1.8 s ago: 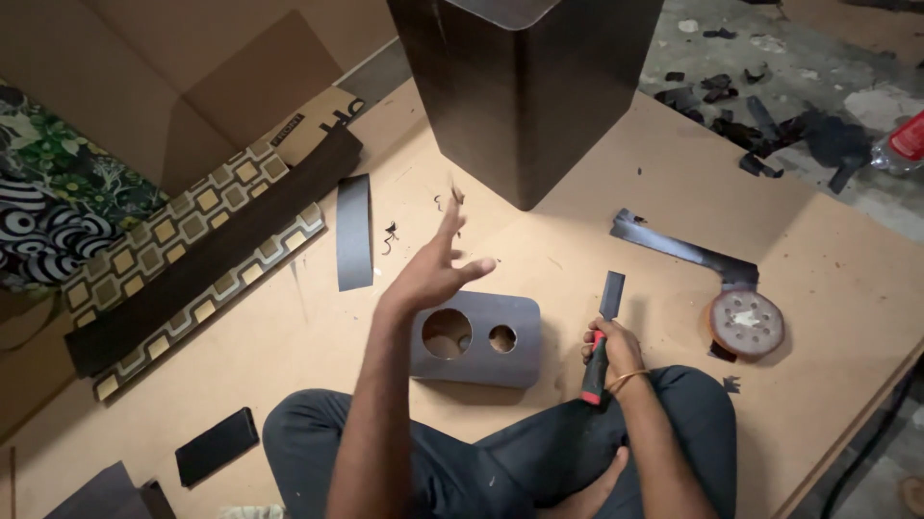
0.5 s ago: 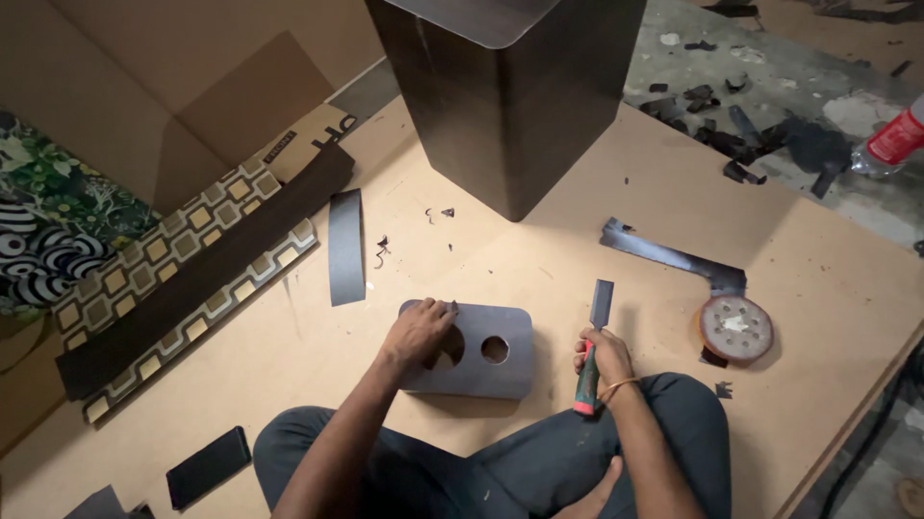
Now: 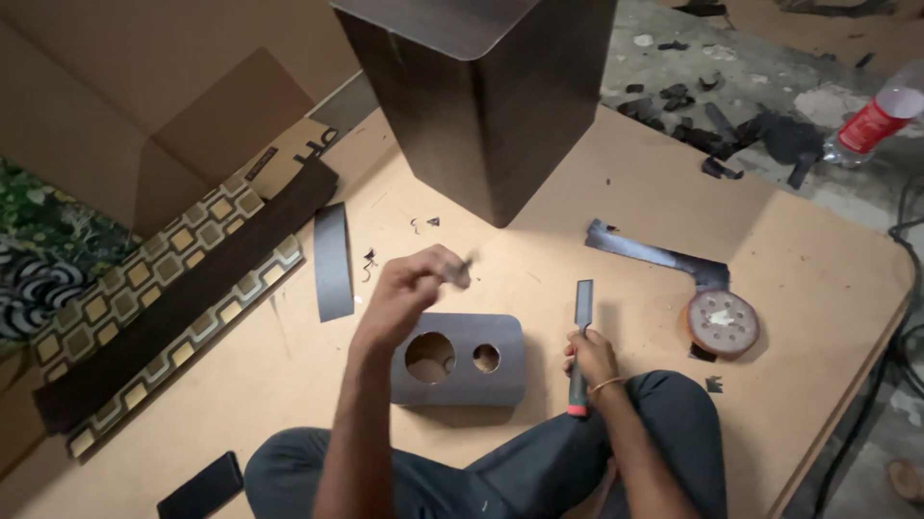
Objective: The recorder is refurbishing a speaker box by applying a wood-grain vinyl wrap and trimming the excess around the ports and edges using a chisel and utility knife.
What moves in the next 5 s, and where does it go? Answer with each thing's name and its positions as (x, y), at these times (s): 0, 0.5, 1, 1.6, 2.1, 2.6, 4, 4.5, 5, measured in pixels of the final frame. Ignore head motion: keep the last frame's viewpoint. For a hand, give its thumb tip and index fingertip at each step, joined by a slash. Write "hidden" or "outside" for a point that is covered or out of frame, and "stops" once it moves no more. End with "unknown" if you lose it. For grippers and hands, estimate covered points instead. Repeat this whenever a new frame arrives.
chisel with red and green handle: (580, 347) (568, 344) (564, 363) (535, 343) (541, 354) stops
left hand: (447, 282)/(448, 290) (562, 297)/(542, 261) (536, 373)/(539, 332) (514, 400)/(509, 369) (385, 305)/(409, 306) (450, 338)/(450, 326) (428, 337)/(407, 289) (350, 322)/(333, 300) (393, 321)/(385, 311)
right hand: (572, 333)/(569, 338) (556, 346)/(565, 352) (561, 335)/(567, 324) (508, 364)/(509, 358) (580, 331)/(580, 350) (535, 344)/(570, 299) (574, 330)/(577, 331) (551, 333)/(557, 341) (532, 348)/(534, 341)

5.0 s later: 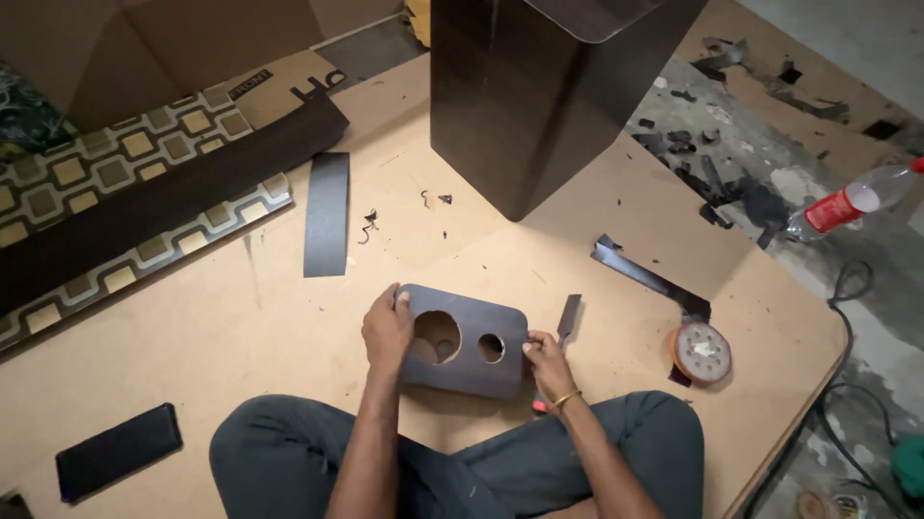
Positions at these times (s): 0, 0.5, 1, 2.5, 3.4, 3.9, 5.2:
small speaker box with round holes: (461, 342) (457, 333) (467, 335) (879, 276) (838, 308) (799, 325) (494, 348)
left hand: (405, 294)/(393, 282) (384, 290)/(374, 283) (410, 308)/(393, 291) (449, 292)/(454, 306) (500, 329)/(484, 320) (547, 328)/(522, 313) (432, 305)/(439, 293)
right hand: (525, 342)/(526, 336) (531, 324)/(538, 320) (506, 346)/(539, 317) (879, 263)/outside (913, 310)/outside (864, 329)/outside (545, 363)/(557, 355)

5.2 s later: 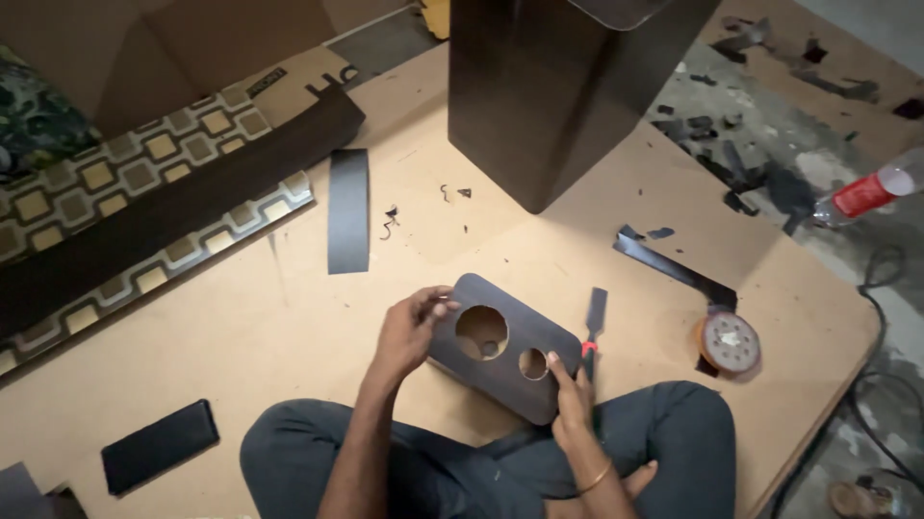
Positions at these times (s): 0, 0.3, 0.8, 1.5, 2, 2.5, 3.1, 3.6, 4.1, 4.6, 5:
small speaker box with round holes: (502, 346) (501, 354) (490, 352) (489, 360) (497, 358) (503, 360) (491, 360) (507, 359) (507, 360) (500, 362) (491, 358)
chisel with red and green handle: (591, 350) (591, 350) (618, 332) (544, 294) (547, 356) (555, 383) (534, 362) (543, 291) (589, 335) (573, 390) (621, 312)
left hand: (440, 304)/(446, 291) (452, 313)/(460, 294) (439, 293)/(437, 280) (451, 294)/(457, 282) (465, 297)/(469, 284) (469, 300)/(473, 288) (469, 296)/(474, 285) (471, 298)/(475, 287) (470, 296)/(475, 287) (470, 298)/(472, 286) (514, 328)/(499, 339)
right hand: (551, 360)/(562, 351) (587, 347)/(596, 347) (599, 316)/(603, 289) (518, 317)/(480, 316) (526, 352)/(516, 345) (561, 381)/(519, 351) (515, 378)/(501, 357) (529, 324)/(492, 323) (548, 355)/(539, 353) (538, 379)/(522, 360) (618, 288)/(612, 283)

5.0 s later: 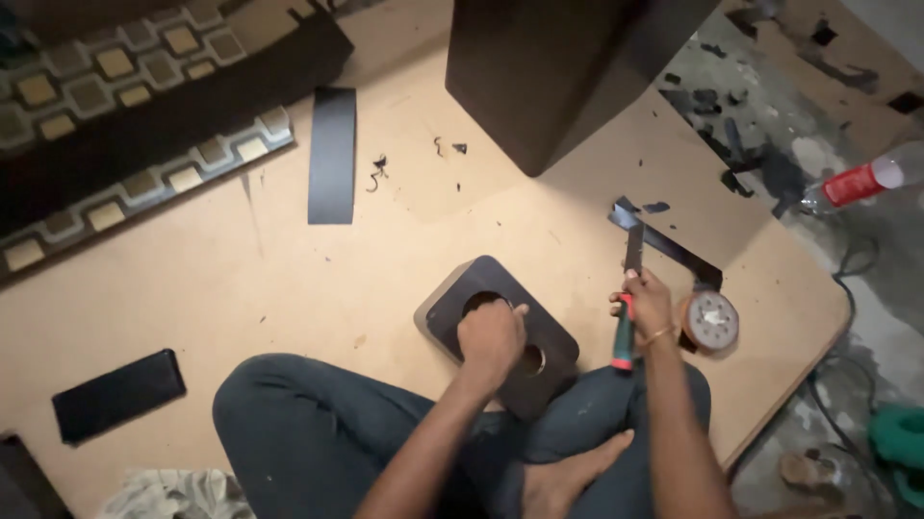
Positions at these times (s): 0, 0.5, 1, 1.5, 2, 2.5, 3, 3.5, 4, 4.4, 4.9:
small speaker box with round holes: (497, 334) (519, 345) (509, 324) (504, 323) (513, 319) (507, 317) (505, 314) (484, 322) (508, 337) (507, 278) (534, 304)
chisel with red and green handle: (628, 298) (630, 303) (601, 419) (586, 409) (607, 391) (598, 378) (610, 385) (633, 281) (630, 298) (644, 328) (644, 328)
left hand: (525, 307)/(508, 317) (525, 312)/(513, 318) (483, 266)/(471, 242) (490, 265)/(482, 245) (495, 262)/(484, 243) (494, 260)/(483, 240) (489, 259)/(479, 241) (521, 311)/(509, 310) (529, 341)/(504, 337) (477, 285)/(494, 266) (428, 271)/(456, 275)
right hand: (628, 275)/(622, 269) (621, 280)/(618, 258) (577, 391)/(560, 362) (568, 386)/(551, 358) (582, 374)/(565, 356) (580, 371)/(557, 345) (586, 370)/(589, 361) (633, 258)/(628, 253) (607, 273)/(613, 262) (614, 273)/(591, 260) (631, 285)/(589, 274)

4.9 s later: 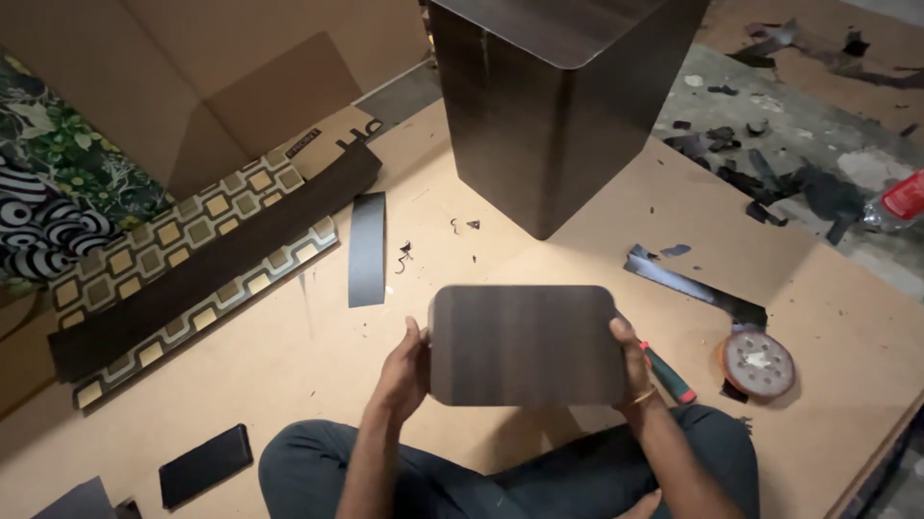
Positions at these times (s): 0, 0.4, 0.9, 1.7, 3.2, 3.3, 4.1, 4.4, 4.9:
chisel with red and green handle: (653, 360) (653, 360) (642, 343) (490, 342) (483, 330) (501, 333) (477, 342) (497, 337) (666, 325)
left hand: (422, 324)/(455, 326) (473, 348)/(452, 346) (496, 358)/(435, 325) (485, 337)/(449, 314) (486, 335)/(451, 312) (485, 335)/(451, 312) (482, 333)/(447, 311) (478, 333)/(442, 309) (355, 333)/(364, 331)
right hand: (618, 320)/(580, 314) (573, 320)/(558, 318) (649, 348)/(670, 335) (496, 342)/(493, 328) (501, 344)/(497, 332) (497, 343)/(496, 330) (483, 346)/(488, 331) (502, 331)/(517, 320) (662, 333)/(671, 322)

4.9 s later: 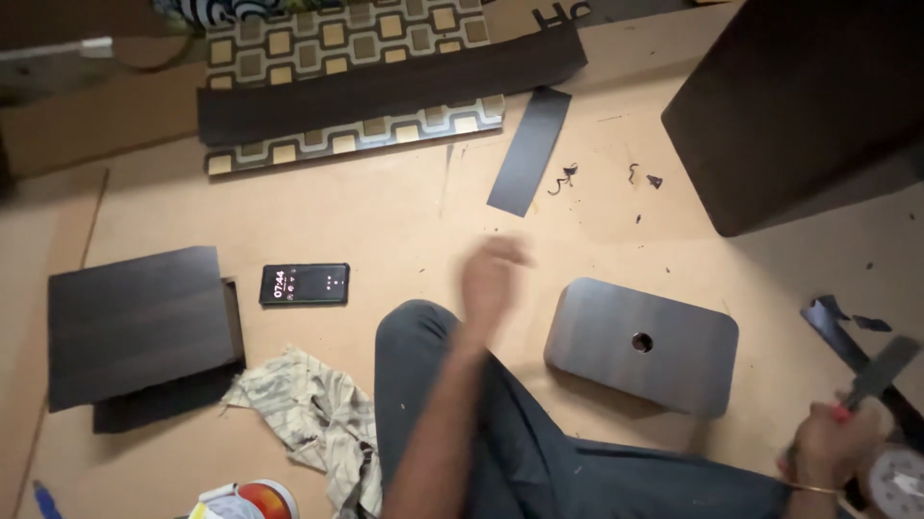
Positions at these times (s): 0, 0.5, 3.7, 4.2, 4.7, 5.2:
small speaker box with round holes: (642, 346) (642, 346) (676, 343) (644, 335) stops
chisel with red and green handle: (849, 407) (786, 400) (818, 386) (798, 379) stops
left hand: (501, 251)/(508, 253) (341, 263)/(285, 309) (668, 353)/(661, 349) (648, 336)/(642, 335) (650, 308)/(649, 309) (658, 317)/(641, 305)
right hand: (818, 404)/(838, 399) (774, 398)/(785, 397) (808, 402)/(828, 402) (799, 373)/(826, 367) (691, 346)/(700, 329) (777, 357)/(776, 349)

